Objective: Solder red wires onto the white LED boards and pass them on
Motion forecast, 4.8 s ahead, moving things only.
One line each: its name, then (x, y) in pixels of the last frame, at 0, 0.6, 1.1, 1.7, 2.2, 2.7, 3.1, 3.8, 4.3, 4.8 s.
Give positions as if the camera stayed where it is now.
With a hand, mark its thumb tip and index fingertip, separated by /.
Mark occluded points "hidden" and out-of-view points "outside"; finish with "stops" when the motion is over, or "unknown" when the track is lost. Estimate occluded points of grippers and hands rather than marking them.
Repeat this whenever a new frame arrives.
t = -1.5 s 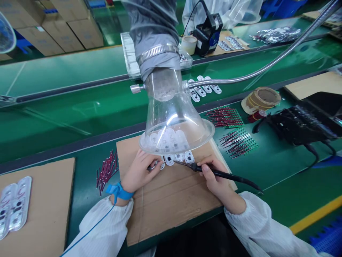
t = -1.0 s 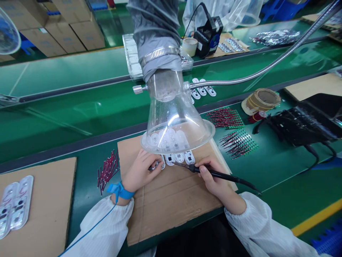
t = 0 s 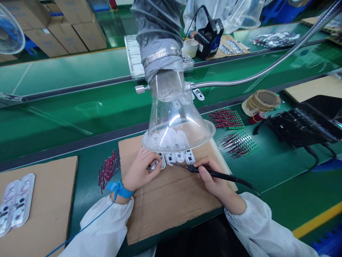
black soldering iron: (207, 172) (203, 171) (202, 173) (201, 173) (200, 173) (198, 173) (197, 174) (202, 169) (201, 164) (199, 163)
thin silver solder wire: hidden (149, 162) (155, 164) (155, 164) (156, 164) (156, 164) (155, 164) (131, 144) hidden hidden
white oval LED board: (194, 93) (194, 93) (194, 93) (194, 93) (194, 93) (194, 93) (194, 93) (194, 93) (105, 109) (95, 108)
white oval LED board: (199, 91) (199, 91) (199, 91) (199, 91) (199, 91) (199, 91) (199, 91) (199, 91) (199, 91) (97, 106)
left hand: (159, 160)/(159, 164) (149, 160)/(146, 163) (153, 163)/(152, 165) (153, 163)/(151, 166) (152, 163)/(151, 167) (152, 164)/(150, 168) (151, 163)/(149, 167) (128, 146)/(126, 147) (111, 112)/(107, 119) (108, 115)/(100, 113)
right hand: (197, 166)/(193, 167) (194, 164)/(190, 167) (193, 165)/(190, 169) (191, 166)/(188, 169) (190, 167)/(186, 169) (188, 168)/(185, 170) (185, 170)/(183, 170) (195, 163)/(191, 163) (196, 161)/(192, 159) (197, 160)/(193, 158)

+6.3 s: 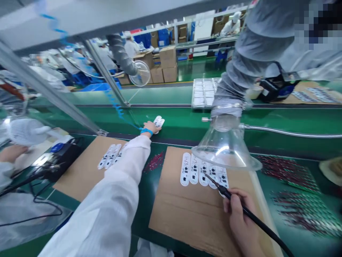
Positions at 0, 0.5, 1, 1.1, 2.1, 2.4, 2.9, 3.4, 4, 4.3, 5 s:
black soldering iron: (238, 204) (240, 209) (238, 206) (237, 207) (237, 204) (235, 205) (230, 207) (211, 208) (227, 208) (235, 208) (230, 211)
thin silver solder wire: hidden hidden hidden hidden hidden (149, 173) (183, 188) (194, 198) (167, 164) (169, 172) (169, 172)
white oval LED board: (157, 121) (164, 136) (172, 151) (177, 157) (138, 154) (136, 157) stops
white oval LED board: (160, 124) (167, 141) (174, 160) (176, 169) (181, 171) stops
right hand: (233, 192)/(229, 194) (232, 195)/(228, 195) (232, 195)/(228, 196) (234, 195)/(229, 196) (232, 193)/(228, 195) (229, 195)/(226, 195) (219, 199)/(212, 194) (197, 201)/(195, 200) (215, 199)/(218, 193) (226, 200)/(227, 201) (220, 202)/(220, 203)

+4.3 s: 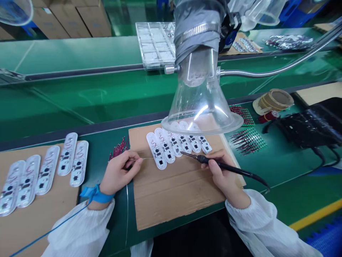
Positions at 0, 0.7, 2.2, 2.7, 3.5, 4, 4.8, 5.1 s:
black soldering iron: (216, 163) (212, 168) (207, 169) (205, 173) (203, 173) stops
right hand: (208, 160)/(208, 160) (203, 164)/(202, 164) (198, 167)/(196, 165) (196, 170)/(194, 170) (193, 171)/(191, 169) stops

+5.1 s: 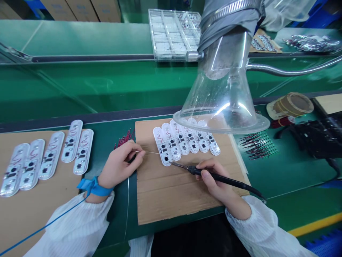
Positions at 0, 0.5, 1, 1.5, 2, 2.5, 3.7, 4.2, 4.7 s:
black soldering iron: (208, 174) (206, 156) (200, 158) (199, 158) (202, 158) (196, 159) (248, 167) (264, 169) (270, 114)
thin silver solder wire: (146, 151) (144, 143) (146, 145) (146, 145) (145, 145) (147, 145) hidden hidden hidden
brown cardboard sheet: (184, 166) (184, 166) (184, 166) (184, 166) (184, 166) (184, 166) (184, 166) (196, 160) (191, 134)
row of five white LED boards: (192, 138) (192, 138) (192, 138) (192, 138) (192, 138) (192, 138) (192, 138) (192, 138) (186, 109)
left hand: (142, 151)/(141, 155) (139, 144)/(140, 148) (142, 146)/(142, 150) stops
right hand: (200, 172)/(197, 169) (200, 150)/(195, 151) (189, 154)/(188, 153) (190, 153)/(188, 152) (192, 153)/(190, 152) (185, 154)/(184, 152) (237, 160)/(235, 152) (251, 164)/(249, 157) (263, 108)/(260, 104)

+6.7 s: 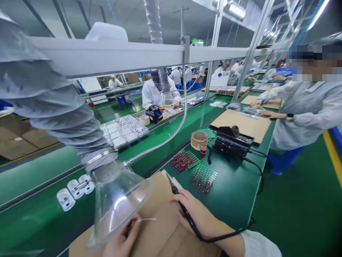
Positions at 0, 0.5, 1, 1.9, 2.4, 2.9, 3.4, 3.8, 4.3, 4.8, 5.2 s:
black soldering iron: (182, 206) (183, 196) (180, 192) (184, 203) (163, 205) (166, 210) (171, 203) (175, 199) (175, 205) (175, 206) (172, 209)
thin silver solder wire: (145, 219) outside outside outside (113, 245) outside outside (120, 238) stops
white oval LED board: hidden hidden outside (109, 254) (141, 227) (136, 237) (135, 242) stops
white oval LED board: hidden hidden outside (124, 245) (149, 228) (148, 229) (143, 233) stops
left hand: (140, 220)/(139, 226) outside outside (109, 248)/(103, 253) (123, 224)/(126, 228) (120, 224)/(121, 231) (123, 229)/(121, 233) (119, 241)/(116, 248) stops
right hand: (182, 215)/(169, 202) (175, 203)/(171, 192) (176, 204)/(171, 191) (176, 209)/(170, 199) (154, 220)/(147, 209) (156, 213)/(149, 207) (160, 208)/(155, 206) (166, 202)/(167, 200) (165, 206)/(166, 208) (166, 206)/(166, 208) (162, 210)/(163, 211)

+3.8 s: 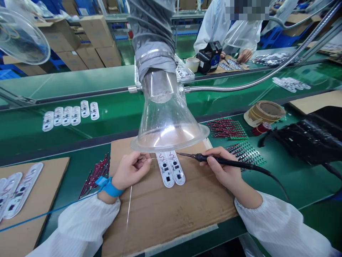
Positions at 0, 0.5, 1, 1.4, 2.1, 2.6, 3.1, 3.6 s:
black soldering iron: (216, 160) (213, 164) (214, 166) (209, 166) (209, 166) (202, 167) stops
thin silver solder wire: (152, 159) (154, 160) (153, 160) (153, 160) (143, 152) (147, 157) stops
left hand: (151, 161)/(147, 163) (150, 161)/(149, 164) (149, 160)/(148, 164) (151, 160)/(149, 164) (142, 153)/(140, 154) (146, 158)/(142, 159) stops
right hand: (206, 157)/(203, 156) (203, 160)/(199, 162) (204, 160)/(201, 162) (200, 162)/(196, 163) (199, 162)/(197, 164) (192, 163)/(189, 163) stops

